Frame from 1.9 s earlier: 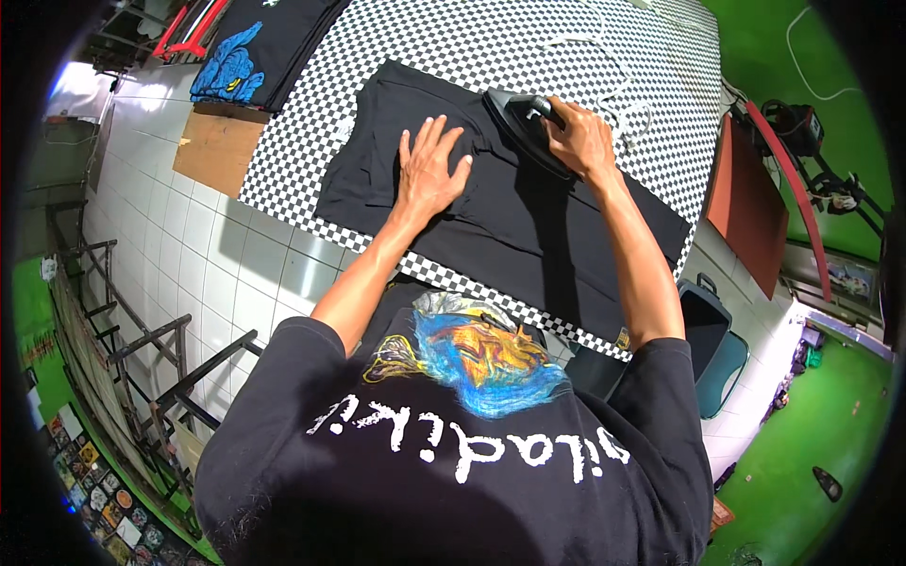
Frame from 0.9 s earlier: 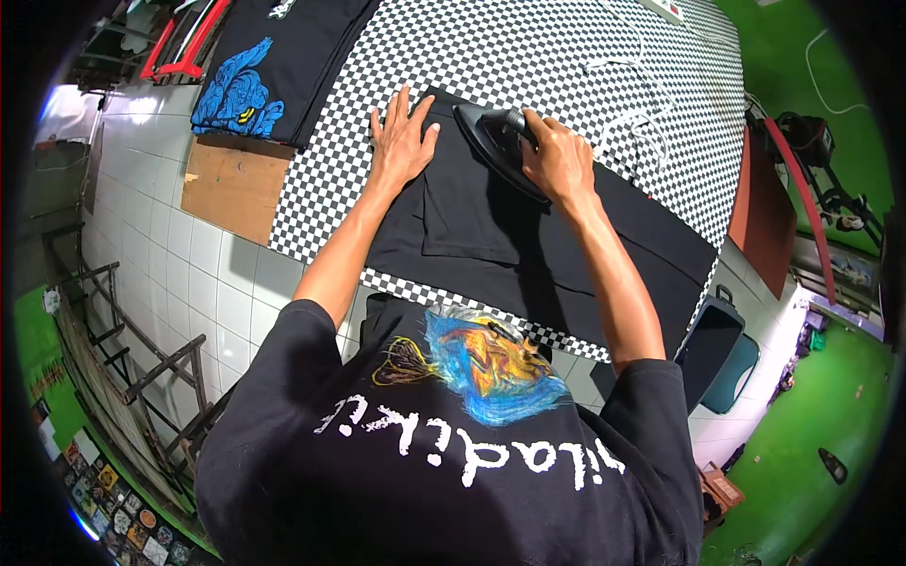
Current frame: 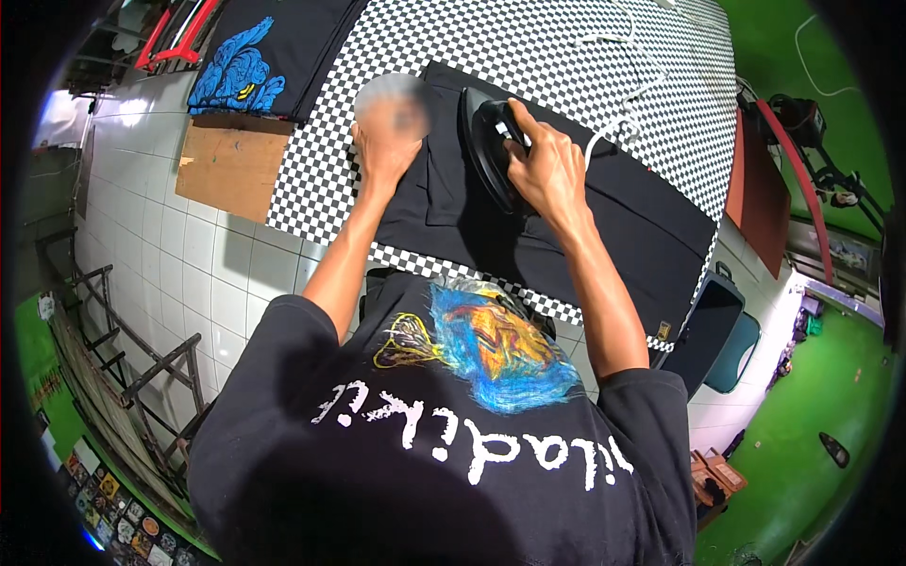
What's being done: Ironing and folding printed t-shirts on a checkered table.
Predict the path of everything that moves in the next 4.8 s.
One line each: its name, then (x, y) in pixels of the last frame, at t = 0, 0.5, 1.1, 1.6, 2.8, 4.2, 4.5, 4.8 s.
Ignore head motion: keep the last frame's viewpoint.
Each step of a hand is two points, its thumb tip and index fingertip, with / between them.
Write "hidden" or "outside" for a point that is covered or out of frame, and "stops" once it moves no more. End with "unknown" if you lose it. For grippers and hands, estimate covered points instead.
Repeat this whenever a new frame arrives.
black clothes iron: (491, 144) (466, 167) (450, 183) (508, 178) (511, 3) (565, 36) stops
left hand: (413, 112)/(407, 106) (430, 195)/(420, 200) (413, 192)/(407, 189) (438, 207)/(437, 189) (514, 135)/(513, 117) (434, 185)/(433, 176) (448, 111)/(441, 102) (432, 161)/(432, 145)
right hand: (515, 148)/(514, 103) (484, 161)/(487, 119) (470, 180)/(472, 142) (529, 178)/(533, 140) (545, 17)/(552, 6) (535, 193)/(534, 183) (553, 129)/(567, 116) (536, 182)/(536, 165)

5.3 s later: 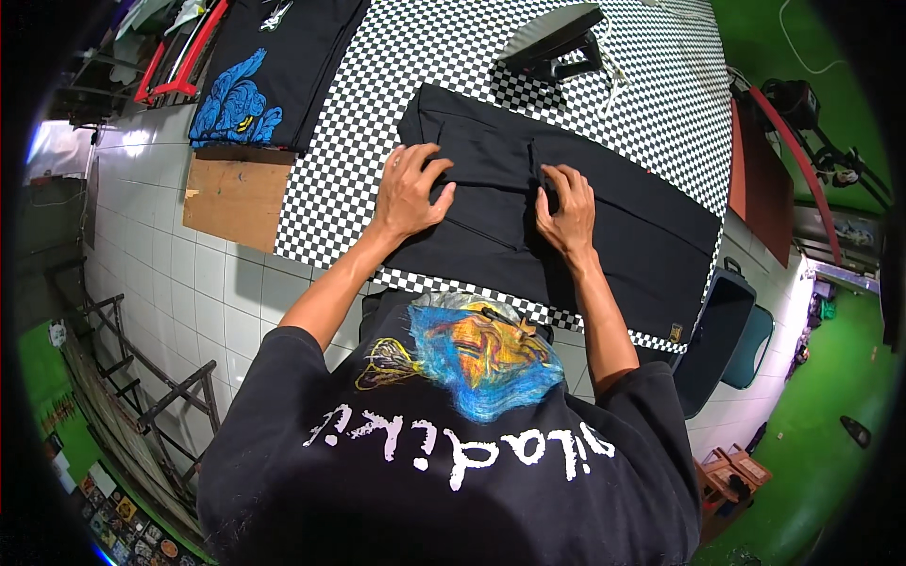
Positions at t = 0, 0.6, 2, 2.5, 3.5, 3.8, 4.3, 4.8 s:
black t-shirt with red and beige print: (541, 216) (542, 215) (542, 215) (542, 215) (550, 216) (560, 215) (537, 208) (490, 202)
left hand: (449, 185)/(448, 164) (490, 168)/(480, 125) (579, 199)/(581, 160) (600, 208)/(597, 170) (668, 344)/(678, 327) (678, 331)/(692, 316) (615, 293)/(629, 271) (423, 281)/(419, 257)
right hand: (543, 191)/(543, 167) (516, 172)/(522, 136) (652, 230)/(658, 203) (687, 241)/(690, 218) (701, 214)/(705, 207) (708, 210)/(705, 194) (655, 140)/(649, 129) (463, 75)/(455, 75)

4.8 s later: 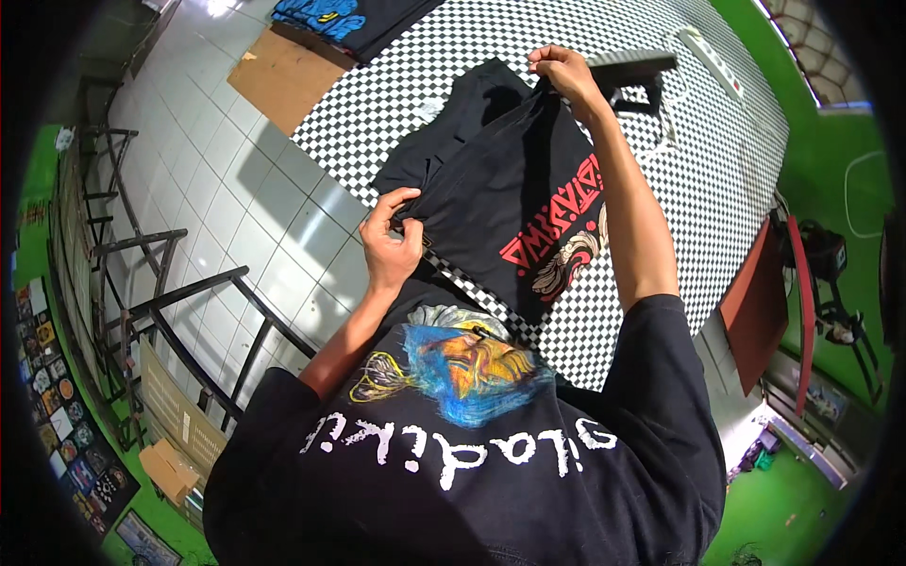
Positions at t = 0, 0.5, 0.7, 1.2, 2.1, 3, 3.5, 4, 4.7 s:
black t-shirt with red and beige print: (503, 191) (491, 189) (493, 187) (492, 188) (561, 231) (605, 274) (618, 276) stops
left hand: (407, 219)/(414, 194) (385, 187)/(379, 169) (388, 185)/(381, 172) (392, 190)/(374, 173) (455, 194)/(435, 136) (617, 164)/(611, 141) (619, 168)/(623, 142) (525, 310)/(553, 276) (499, 296)/(516, 295)
right hand: (534, 66)/(527, 63) (502, 66)/(505, 51) (504, 81)/(510, 66) (505, 77)/(520, 67) (685, 356)/(704, 336) (696, 267)/(704, 268) (696, 282)/(715, 282) (577, 356)/(596, 328) (593, 379)/(601, 368)

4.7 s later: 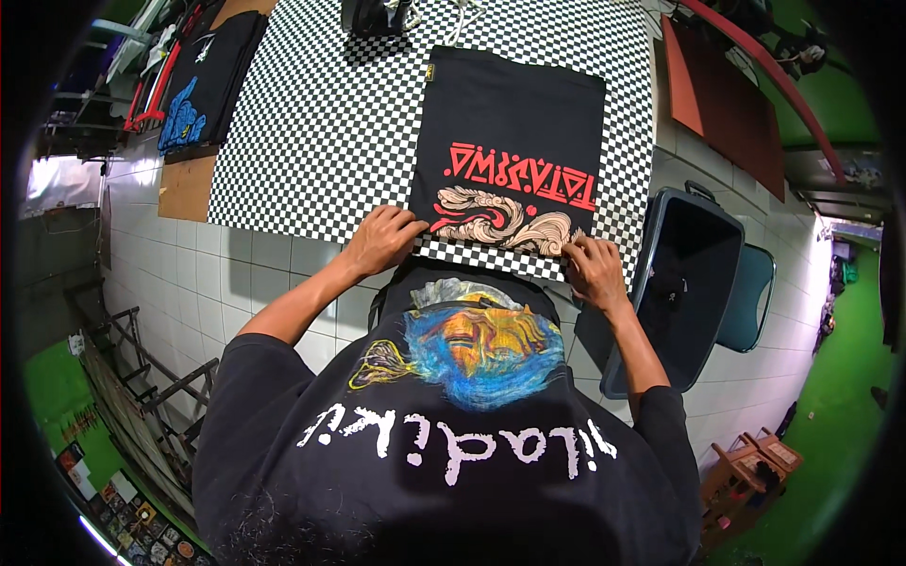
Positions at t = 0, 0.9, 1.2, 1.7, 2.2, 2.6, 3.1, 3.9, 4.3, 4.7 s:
left hand: (412, 237)/(423, 225) (415, 196)/(407, 208) (414, 222)/(402, 234) (415, 210)/(401, 197) (478, 173)/(466, 134) (496, 122)/(491, 86) (508, 113)/(500, 77) (470, 99)/(456, 65) (461, 93)/(442, 63) (429, 96)/(408, 70)
right hand: (575, 264)/(568, 246) (567, 246)/(563, 226) (574, 267)/(574, 246) (588, 251)/(583, 230) (535, 176)/(539, 143) (510, 123)/(512, 91) (520, 111)/(525, 81) (570, 107)/(583, 83) (548, 99)/(556, 68) (405, 33)/(417, 6)

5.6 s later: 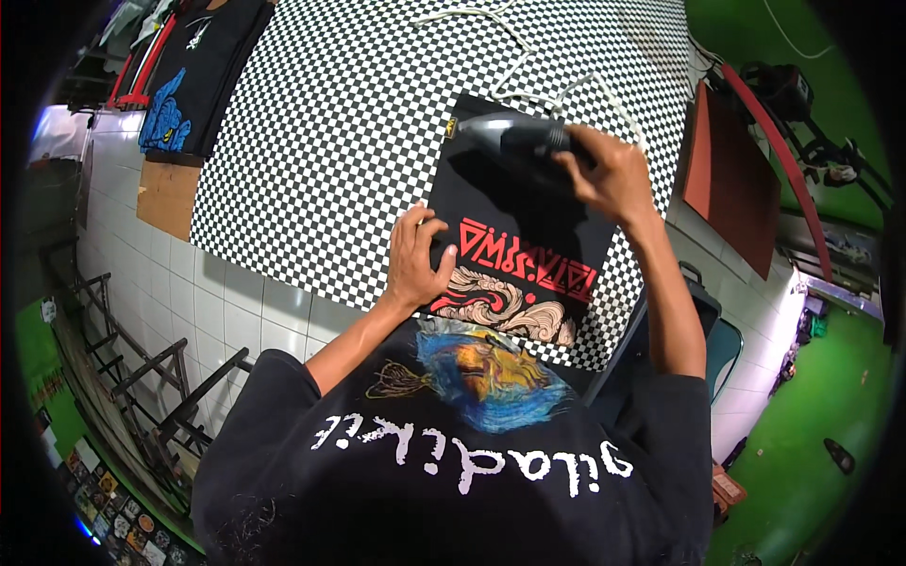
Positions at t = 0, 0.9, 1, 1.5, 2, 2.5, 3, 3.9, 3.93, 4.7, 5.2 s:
black clothes iron: (517, 146) (493, 177) (494, 169) (518, 140) (557, 216) (595, 173) (613, 152) (583, 49) (587, 47) (630, 92) (630, 92)
black t-shirt with red and beige print: (518, 222) (518, 222) (518, 222) (518, 222) (518, 222) (518, 222) (518, 222) (518, 222) (518, 222) (514, 218) (537, 235)
left hand: (450, 248)/(442, 222) (471, 262)/(464, 218) (471, 262)/(464, 219) (473, 258)/(463, 216) (490, 231)/(482, 184) unknown
right hand: (562, 157)/(567, 132) (534, 181)/(518, 146) (536, 171)/(522, 138) (552, 138)/(541, 105) (594, 224)/(584, 192) (627, 186)/(622, 153) (645, 161)/(640, 129) (614, 60)/(626, 52) (615, 63)/(627, 54) (595, 143)/(625, 140) (498, 140)/(518, 145)

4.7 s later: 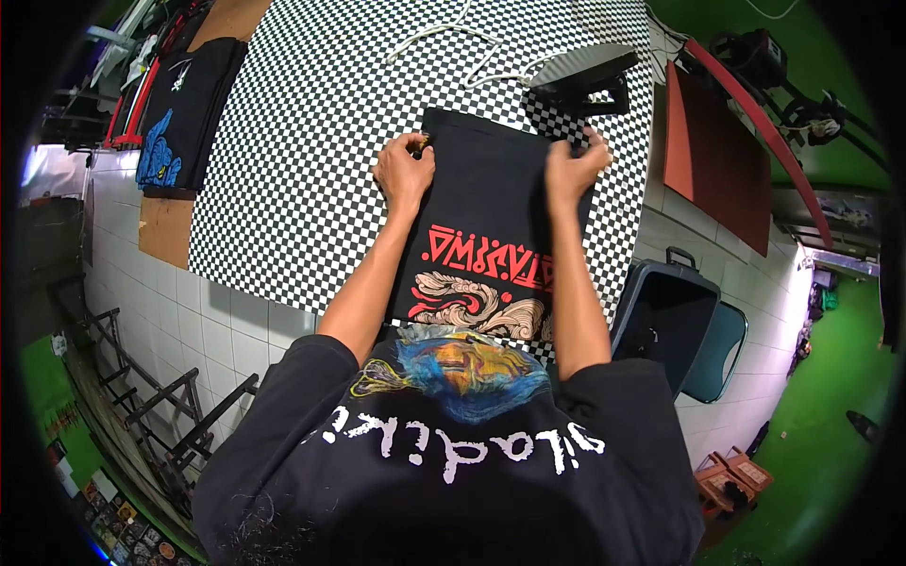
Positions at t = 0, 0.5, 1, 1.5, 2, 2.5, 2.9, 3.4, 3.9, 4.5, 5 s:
black t-shirt with red and beige print: (488, 222) (508, 235) (501, 229) (417, 203) (472, 230) (476, 232) stops
left hand: (428, 148)/(416, 138) (463, 173)/(447, 146) (416, 246)/(406, 240) (409, 312)/(400, 295) (399, 280)/(384, 254) (398, 251)/(381, 233) (380, 273)/(366, 262) (394, 270)/(372, 258) (407, 123)/(394, 123) (412, 122)/(402, 115) (448, 192)/(434, 152)
right hand: (559, 138)/(590, 131) (461, 147)/(485, 150) (446, 129)/(475, 91) (508, 53)/(477, 21) (601, 261)/(612, 247) (521, 305)/(540, 293) (536, 318)/(556, 302) (566, 297)/(577, 288) (573, 161)/(588, 154) (586, 163)/(598, 150) (545, 206)/(558, 175)

